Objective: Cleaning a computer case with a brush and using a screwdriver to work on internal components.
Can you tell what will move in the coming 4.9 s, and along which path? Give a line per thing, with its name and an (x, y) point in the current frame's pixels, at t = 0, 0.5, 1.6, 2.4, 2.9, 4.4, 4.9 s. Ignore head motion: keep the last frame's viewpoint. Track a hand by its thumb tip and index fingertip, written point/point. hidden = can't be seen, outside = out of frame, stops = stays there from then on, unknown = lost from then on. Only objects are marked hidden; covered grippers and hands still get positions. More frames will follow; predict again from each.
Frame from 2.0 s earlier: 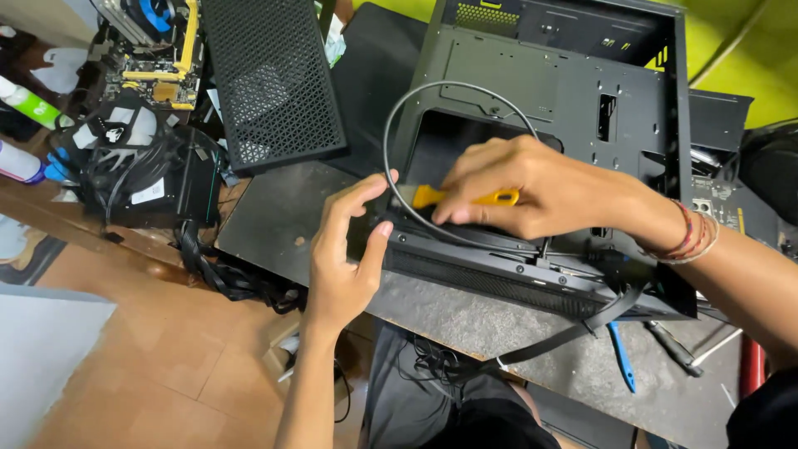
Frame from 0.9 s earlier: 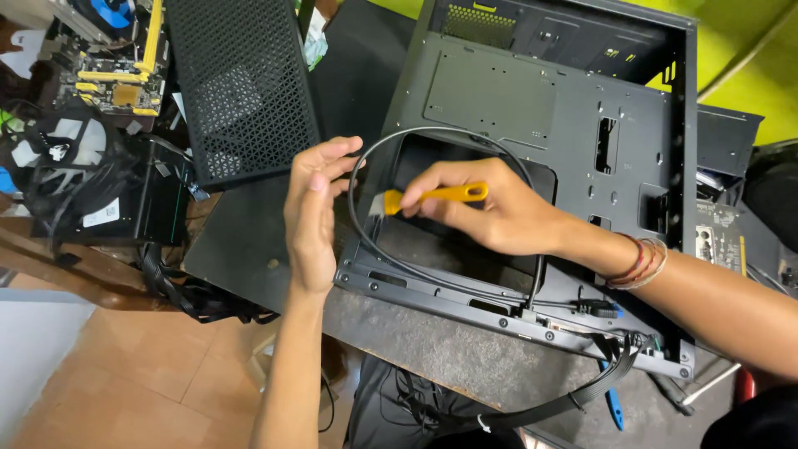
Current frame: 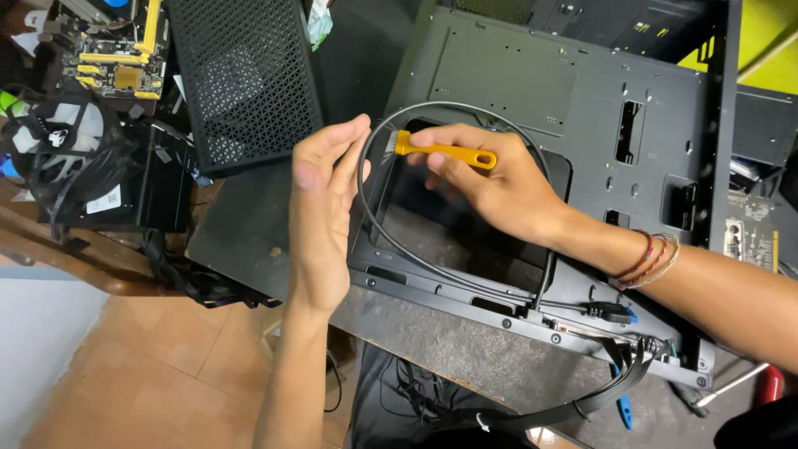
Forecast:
yellow-handled brush: (439, 151) (431, 247) (470, 151) (472, 131) (708, 109) (432, 97) (577, 84)
left hand: (300, 174)/(357, 130) (337, 167)/(366, 119) (446, 51)/(468, 57) (425, 42)/(464, 38) (461, 109)/(490, 98) outside (462, 132)/(501, 70)
right hand: (434, 160)/(414, 141) (415, 241)/(408, 274) (454, 168)/(434, 160) (463, 156)/(445, 130) (692, 117)/(665, 109) (417, 84)/(412, 116) (556, 68)/(557, 116)

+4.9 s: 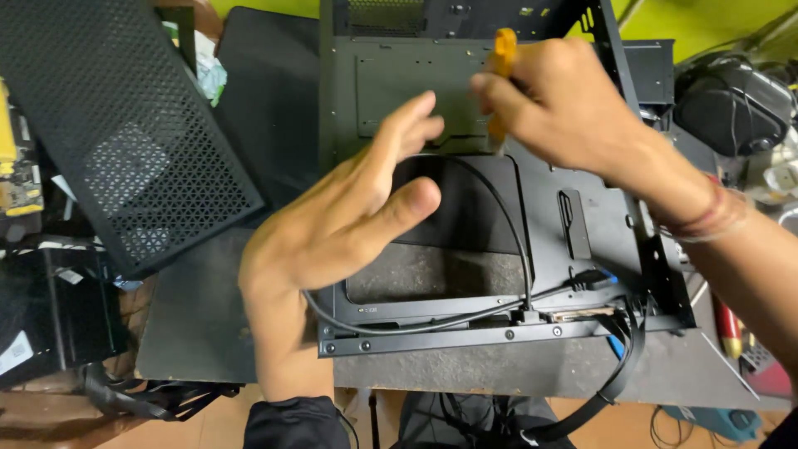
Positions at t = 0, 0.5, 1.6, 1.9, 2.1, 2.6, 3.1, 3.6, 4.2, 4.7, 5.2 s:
yellow-handled brush: (501, 90) (568, 225) (415, 223) (524, 106) (514, 109) (538, 140) (761, 345) (641, 325) (637, 333) stops
left hand: (428, 191)/(431, 99) (347, 214)/(429, 154) (346, 182)/(425, 112) (393, 161)/(448, 98) (441, 165)/(440, 118) (487, 220)/(479, 148) outside/(778, 448) outside/(657, 421) (718, 404)/(715, 376) (727, 416)/(715, 390) (725, 416)/(712, 391)
right hand: (477, 79)/(491, 123) (542, 237)/(580, 277) (376, 244)/(371, 243) (505, 104)/(489, 132) (507, 103)/(501, 138) (560, 158)/(538, 153) outside/(784, 359) (683, 368)/(683, 369) (754, 356)/(758, 353) (749, 356)/(767, 347) (709, 339)/(710, 330)

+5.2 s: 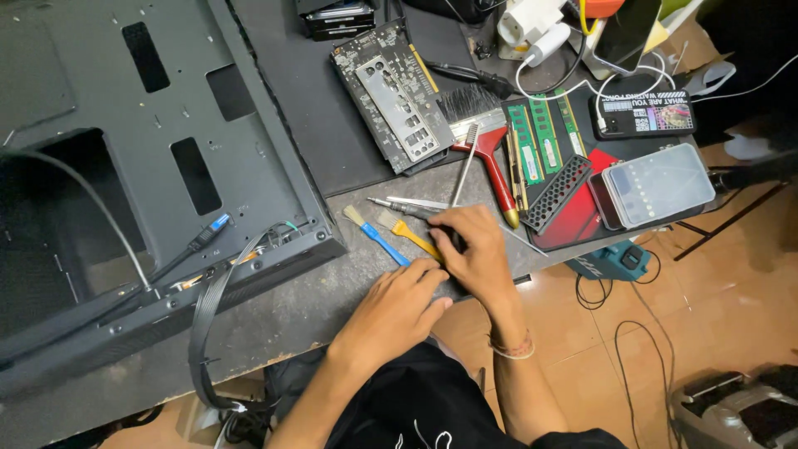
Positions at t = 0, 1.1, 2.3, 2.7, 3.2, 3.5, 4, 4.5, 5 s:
gray screwdriver: (411, 211) (322, 95) outside outside outside outside outside outside outside
left hand: (445, 300)/(445, 279) (118, 382)/(154, 324) outside outside outside outside outside outside outside
right hand: (433, 230)/(428, 222) (265, 138)/(282, 109) outside outside outside/(9, 49) outside outside outside/(0, 59) outside

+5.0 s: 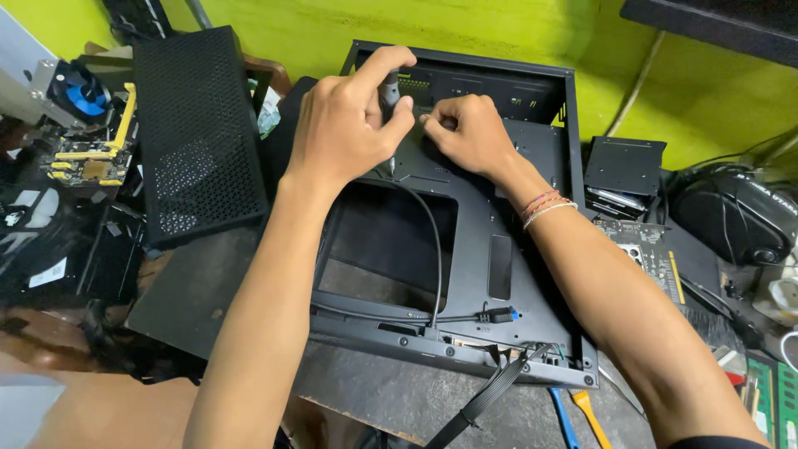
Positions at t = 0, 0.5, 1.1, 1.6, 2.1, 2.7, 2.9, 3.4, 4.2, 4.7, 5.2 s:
gray screwdriver: (390, 112) (387, 116) (392, 107) (391, 110) (388, 111) (388, 111) (388, 115) (403, 104) (402, 102) (367, 85) (368, 90)
left hand: (402, 104)/(411, 64) (414, 94)/(405, 62) (407, 96)/(416, 61) (406, 95)/(415, 58) (403, 103)/(408, 62) (406, 99)/(406, 63) (415, 98)/(402, 83) (403, 125)/(429, 65) (428, 107)/(418, 64) (390, 57)/(369, 43) (387, 59)/(369, 43)
right hand: (425, 119)/(442, 139) (414, 164)/(397, 149) (392, 157)/(392, 160) (386, 161)/(402, 158) (413, 164)/(399, 160) (399, 173)/(399, 175) (405, 171)/(409, 172) (397, 172)/(412, 166) (395, 175)/(407, 169) (400, 172)/(394, 162) (410, 143)/(393, 144)

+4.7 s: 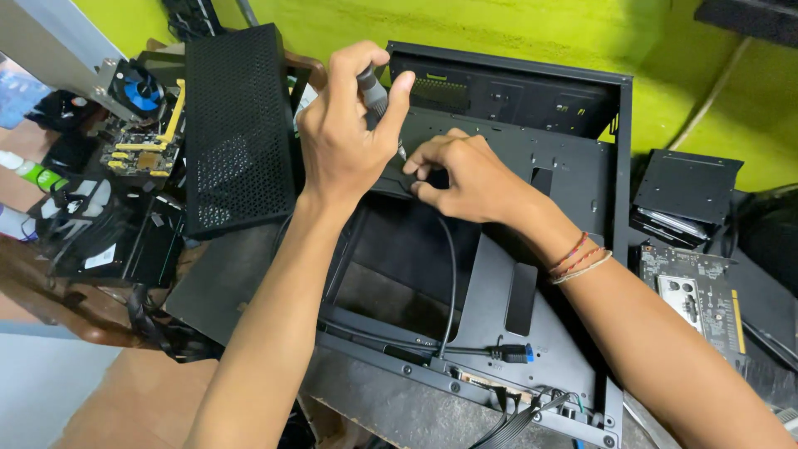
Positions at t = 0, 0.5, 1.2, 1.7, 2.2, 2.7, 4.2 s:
gray screwdriver: (378, 106) (379, 111) (426, 146) (575, 314) outside outside hidden
left hand: (404, 76)/(380, 63) (401, 78)/(380, 63) (422, 106)/(416, 84) outside/(735, 436) outside outside outside
right hand: (418, 188)/(411, 178) (429, 160)/(412, 160) (488, 154)/(465, 151) (746, 394)/(731, 372) outside outside outside

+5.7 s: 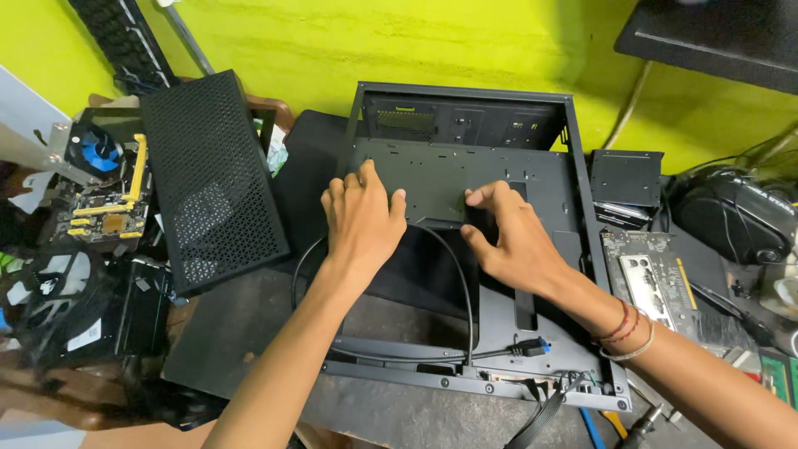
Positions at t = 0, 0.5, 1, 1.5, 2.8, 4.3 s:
yellow-handled brush: (616, 424) (616, 424) (616, 424) (616, 424) (616, 424) (640, 382)
black metal drive mounting plate: (418, 186) (437, 175) (502, 235) (696, 358) outside outside
left hand: (398, 195)/(366, 168) (407, 194)/(384, 160) (430, 249)/(447, 230) (643, 380)/(641, 380) outside outside/(563, 433)
right hand: (468, 235)/(473, 206) (481, 218)/(496, 186) (584, 269)/(577, 254) outside outside (645, 380)/(647, 375)

